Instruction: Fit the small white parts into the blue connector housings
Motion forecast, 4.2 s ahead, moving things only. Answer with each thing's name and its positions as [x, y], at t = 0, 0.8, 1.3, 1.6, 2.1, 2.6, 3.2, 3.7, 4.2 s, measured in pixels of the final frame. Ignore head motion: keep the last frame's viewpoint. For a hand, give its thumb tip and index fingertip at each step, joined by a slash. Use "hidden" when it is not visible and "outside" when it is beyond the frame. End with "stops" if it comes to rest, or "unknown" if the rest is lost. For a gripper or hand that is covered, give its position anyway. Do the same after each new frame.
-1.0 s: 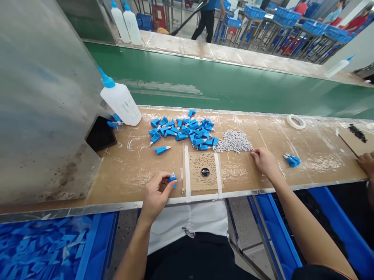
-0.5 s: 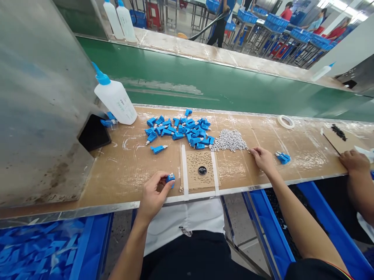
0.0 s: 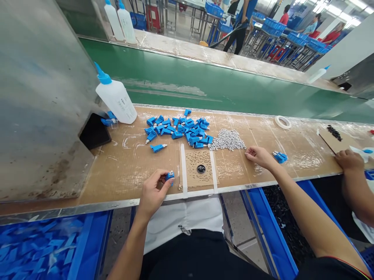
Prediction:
small white part: hidden hidden hidden [222, 163] [217, 165] [216, 164] [214, 164] [201, 167] [200, 165]
right hand: [245, 154]/[248, 157] [238, 155]/[237, 157] [238, 157]/[241, 160] [222, 165]/[224, 168] [218, 166]/[218, 169] [217, 165]/[218, 168] [213, 165]/[215, 168] [203, 165]/[204, 169] [203, 165]/[204, 168]

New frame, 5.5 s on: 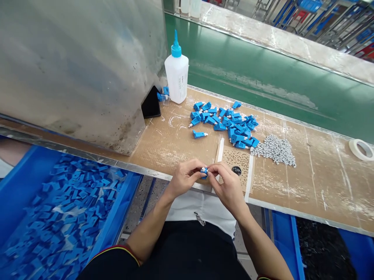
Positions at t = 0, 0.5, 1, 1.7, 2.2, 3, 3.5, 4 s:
blue connector housing: [204, 171] [206, 168] [255, 174] [350, 193] stops
blue connector housing: [199, 135] [199, 135] [199, 135] [197, 150] [204, 156] [202, 160] [201, 160] [204, 164]
small white part: hidden hidden hidden hidden hidden [253, 175] [241, 170] [240, 168]
left hand: [207, 173]/[207, 172] [214, 172]/[214, 162] [218, 150]/[219, 142] [197, 151]/[195, 150] [208, 155]/[202, 147] [207, 161]/[202, 155] [206, 160]/[203, 155] [207, 163]/[204, 159]
right hand: [209, 172]/[206, 176] [210, 174]/[210, 171] [260, 177]/[259, 173] [289, 167]/[286, 166] [285, 170]/[287, 174] [255, 175]/[252, 179] [244, 171]/[243, 175] [242, 167]/[241, 172]

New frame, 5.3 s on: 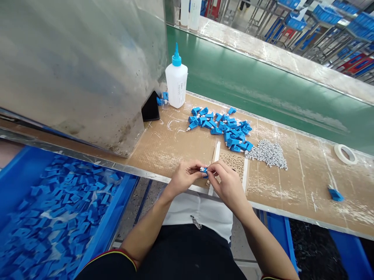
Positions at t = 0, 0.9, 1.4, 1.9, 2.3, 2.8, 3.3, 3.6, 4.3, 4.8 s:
blue connector housing: [204, 170] [221, 169] [329, 193] [333, 199] stops
blue connector housing: [193, 125] [193, 125] [196, 123] [196, 151] [213, 170] [206, 168] [206, 170] stops
small white part: hidden hidden hidden hidden hidden [248, 176] [249, 175] [249, 174] [232, 170] [235, 169]
left hand: [210, 175]/[208, 171] [229, 172]/[229, 162] [197, 128]/[191, 125] [201, 153]/[194, 149] [217, 170]/[212, 165] [210, 169]/[209, 164] [210, 171]/[211, 165] [210, 171]/[211, 166] [210, 172]/[211, 168] [209, 173]/[208, 167]
right hand: [209, 170]/[207, 176] [224, 174]/[219, 169] [326, 190]/[325, 190] [287, 170]/[286, 173] [275, 174]/[279, 181] [250, 175]/[249, 179] [249, 176]/[250, 180] [251, 175]/[252, 179] [234, 171]/[235, 174] [233, 169]/[236, 173]

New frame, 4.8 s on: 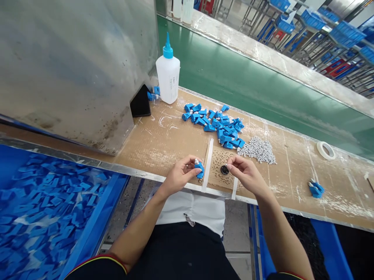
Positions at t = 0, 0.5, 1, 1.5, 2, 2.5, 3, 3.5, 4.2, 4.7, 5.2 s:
blue connector housing: [199, 169] [199, 170] [197, 171] [199, 171] [199, 171] [199, 171] [198, 171] [198, 171] [199, 167] [201, 166] [314, 187]
small white part: [227, 166] [203, 164] [204, 164] [225, 167] [225, 167] [218, 167] [202, 167] [201, 167] hidden hidden hidden
left hand: [202, 170]/[201, 164] [202, 171]/[202, 165] [199, 171]/[202, 164] [202, 171]/[202, 164] [202, 172]/[202, 165] [202, 172]/[202, 165] [202, 172]/[203, 165] [203, 173]/[204, 167] [204, 173]/[205, 161] [209, 164]/[207, 163] [189, 115]/[186, 114]
right hand: [225, 165]/[228, 170] [204, 165]/[205, 170] [205, 162]/[203, 170] [227, 167]/[228, 171] [226, 166]/[226, 171] [219, 167]/[220, 172] [202, 167]/[202, 173] [203, 169]/[203, 175] [202, 172]/[200, 171] [199, 170]/[199, 165] [311, 183]/[319, 188]

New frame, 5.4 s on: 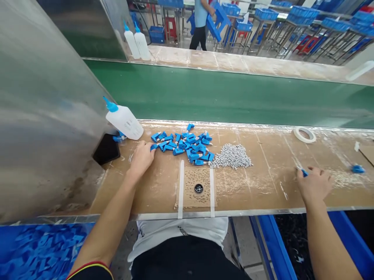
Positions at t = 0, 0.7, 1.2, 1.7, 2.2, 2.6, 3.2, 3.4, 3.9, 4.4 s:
blue connector housing: [154, 147] [174, 186] [172, 192] stops
small white part: hidden hidden hidden hidden hidden [218, 185] [216, 184] [216, 184] [200, 185] [198, 185]
left hand: [153, 150]/[155, 149] [180, 190]/[178, 186] [176, 195]/[176, 192] stops
right hand: [296, 168]/[298, 173] [237, 169]/[237, 172] [234, 175]/[231, 175] [233, 174]/[234, 177] [234, 176]/[237, 179] [220, 184]/[222, 188] [217, 185]/[218, 188] [217, 184]/[218, 188] [201, 186]/[203, 189] [199, 184]/[200, 188]

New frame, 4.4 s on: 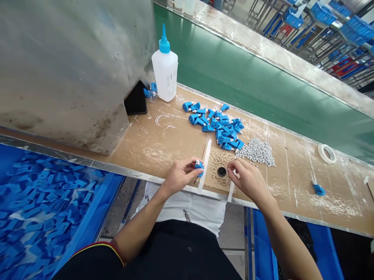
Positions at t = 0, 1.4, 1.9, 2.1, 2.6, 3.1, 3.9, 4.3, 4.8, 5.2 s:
blue connector housing: [199, 167] [201, 171] [206, 175] [212, 176] [306, 187] stops
blue connector housing: [193, 118] [193, 118] [193, 118] [193, 118] [209, 121] [202, 163] [202, 166] stops
small white part: [227, 168] [205, 169] hidden hidden hidden hidden hidden hidden hidden hidden
small white part: hidden hidden hidden hidden hidden hidden [239, 173] [231, 171] [221, 169] [222, 168]
left hand: [205, 170]/[203, 167] [205, 174]/[209, 165] [209, 176]/[210, 167] [215, 179]/[216, 172] [208, 130]/[210, 128] [210, 163]/[206, 160] [205, 167]/[204, 166] [204, 168]/[205, 166] stops
right hand: [229, 168]/[228, 172] [208, 171]/[206, 176] [209, 180]/[208, 178] [214, 182]/[212, 183] [308, 188]/[306, 188] [260, 167]/[258, 169] [242, 174]/[241, 178] [233, 172]/[233, 176] [224, 169]/[224, 173] [222, 166]/[223, 171]

